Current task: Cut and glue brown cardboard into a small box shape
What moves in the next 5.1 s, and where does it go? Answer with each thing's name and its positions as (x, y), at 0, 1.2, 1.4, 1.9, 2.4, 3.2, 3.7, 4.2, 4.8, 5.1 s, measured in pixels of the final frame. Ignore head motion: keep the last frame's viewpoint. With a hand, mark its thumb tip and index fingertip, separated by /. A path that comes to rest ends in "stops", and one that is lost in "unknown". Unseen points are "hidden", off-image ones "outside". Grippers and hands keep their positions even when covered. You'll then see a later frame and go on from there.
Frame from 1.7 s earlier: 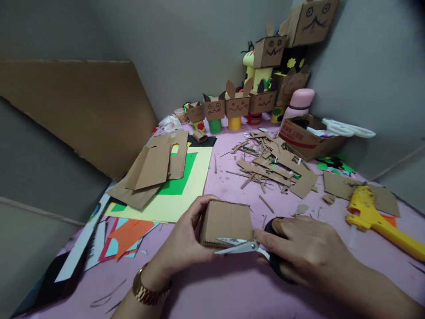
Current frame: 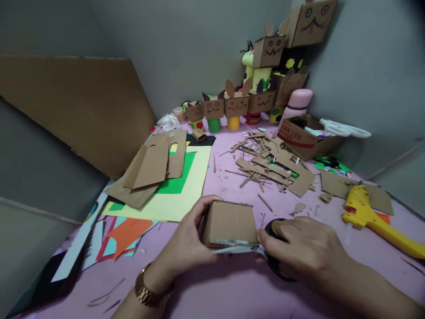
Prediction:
small brown cardboard box: (230, 224) (232, 228) (230, 228) (229, 227) (231, 229) (220, 219) (208, 205) (220, 215) (208, 206) (208, 204)
black-handled scissors: (260, 248) (258, 252) (258, 251) (257, 251) (259, 254) (264, 222) (268, 216) (262, 229) (246, 258) (260, 230)
left hand: (231, 259)/(223, 205) (232, 264)/(225, 206) (232, 261)/(224, 205) (229, 258)/(223, 206) (232, 263)/(225, 207) (226, 248)/(214, 200) (214, 225)/(192, 186) (221, 230)/(211, 199) (211, 220)/(198, 196) (216, 219)/(195, 187)
right hand: (267, 239)/(258, 238) (264, 242)/(255, 243) (259, 249)/(254, 240) (254, 256)/(253, 238) (262, 249)/(257, 245) (271, 227)/(259, 211) (260, 232)/(263, 208) (253, 234)/(247, 224) (246, 271)/(239, 255) (261, 250)/(247, 217)

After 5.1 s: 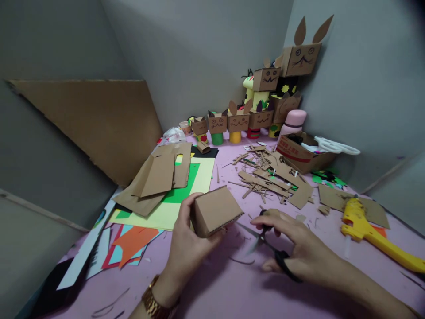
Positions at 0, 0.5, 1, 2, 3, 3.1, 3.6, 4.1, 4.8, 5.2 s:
small brown cardboard box: (216, 212) (225, 233) (230, 239) (232, 247) (234, 250) (233, 250) (231, 247) (233, 247) (228, 233) (192, 205)
black-handled scissors: (264, 239) (270, 229) (261, 246) (251, 247) (254, 249) (256, 242) (258, 248) (257, 250) (267, 229) (255, 252)
left hand: (222, 227)/(204, 196) (226, 239)/(219, 205) (232, 254)/(226, 214) (235, 261)/(229, 215) (238, 269)/(230, 215) (234, 266)/(229, 215) (234, 262)/(228, 214) (233, 265)/(229, 215) (234, 251)/(221, 207) (199, 219)/(190, 205)
right hand: (265, 259)/(251, 226) (271, 245)/(259, 216) (289, 260)/(254, 241) (262, 267)/(241, 243) (279, 261)/(243, 240) (282, 254)/(245, 231) (280, 258)/(249, 245) (279, 259)/(252, 249) (284, 242)/(259, 221) (249, 275)/(245, 249)

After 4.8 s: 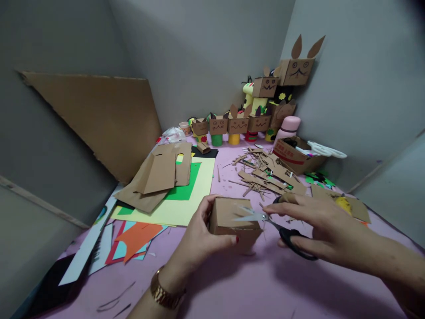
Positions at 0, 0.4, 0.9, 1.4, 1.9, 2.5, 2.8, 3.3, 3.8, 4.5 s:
small brown cardboard box: (235, 224) (202, 198) (196, 194) (202, 193) (205, 194) stops
black-handled scissors: (270, 221) (258, 242) (227, 258) (228, 245) (226, 240) (226, 240) (225, 238) (224, 240) (230, 238) (228, 238)
left hand: (242, 239)/(226, 201) (206, 212)/(203, 196) (203, 208)/(213, 201) (211, 209)/(222, 203) (217, 209)/(225, 201) (215, 209)/(225, 202) (215, 209)/(225, 202) (216, 211)/(226, 203) stops
right hand: (285, 231)/(263, 214) (254, 262)/(249, 240) (220, 270)/(218, 256) (219, 246)/(218, 245) (214, 241)/(216, 242) (216, 241)/(217, 245) (216, 241)/(217, 246) (217, 246)/(219, 255) (219, 235)/(221, 245) (215, 238)/(218, 246)

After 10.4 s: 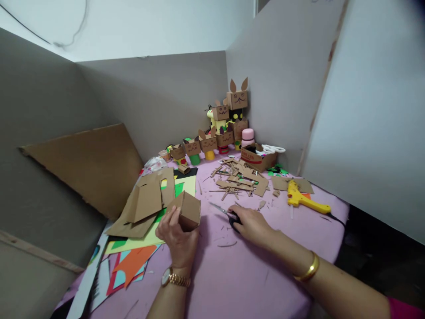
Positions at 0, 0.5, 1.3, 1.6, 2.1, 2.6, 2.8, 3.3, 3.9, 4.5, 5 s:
small brown cardboard box: (185, 211) (194, 210) (202, 205) (203, 207) (219, 216) (220, 217) (220, 216) (220, 217) (220, 217) (203, 208) (202, 207)
black-handled scissors: (229, 215) (238, 226) (238, 213) (238, 213) (238, 213) (238, 213) (238, 213) (238, 213) (238, 213) (238, 213) (238, 225)
left hand: (193, 219)/(181, 207) (198, 222)/(184, 206) (210, 220)/(205, 207) (208, 222)/(198, 205) (225, 227)/(207, 207) (227, 232)/(207, 207) (228, 233)/(208, 207) (227, 235)/(209, 208) (226, 234)/(209, 208) (214, 221)/(194, 203) (209, 217)/(191, 201)
right hand: (231, 222)/(228, 215) (235, 219)/(231, 224) (226, 218)/(228, 228) (227, 215)/(233, 223) (226, 234)/(225, 190) (228, 238)/(220, 201) (228, 238)/(220, 200) (229, 238)/(221, 200) (228, 239)/(222, 199) (229, 217)/(226, 200) (253, 228)/(244, 225)

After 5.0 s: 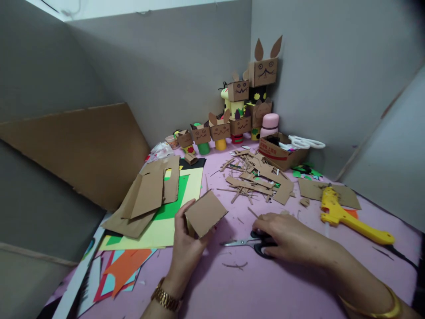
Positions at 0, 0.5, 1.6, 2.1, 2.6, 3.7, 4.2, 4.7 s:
black-handled scissors: (250, 242) (245, 242) (234, 261) (242, 227) (239, 225) (242, 225) (240, 222) (232, 240)
left hand: (214, 226)/(192, 203) (197, 219)/(169, 201) (226, 258)/(231, 237) (218, 246)/(220, 227) (218, 243)/(219, 226) (215, 241)/(229, 249) (219, 249)/(215, 236) (219, 239)/(220, 249)
right hand: (269, 247)/(258, 241) (263, 251)/(247, 243) (266, 295)/(235, 274) (257, 236)/(237, 224) (259, 231)/(235, 218) (259, 232)/(238, 218) (253, 227)/(238, 215) (246, 236)/(229, 233)

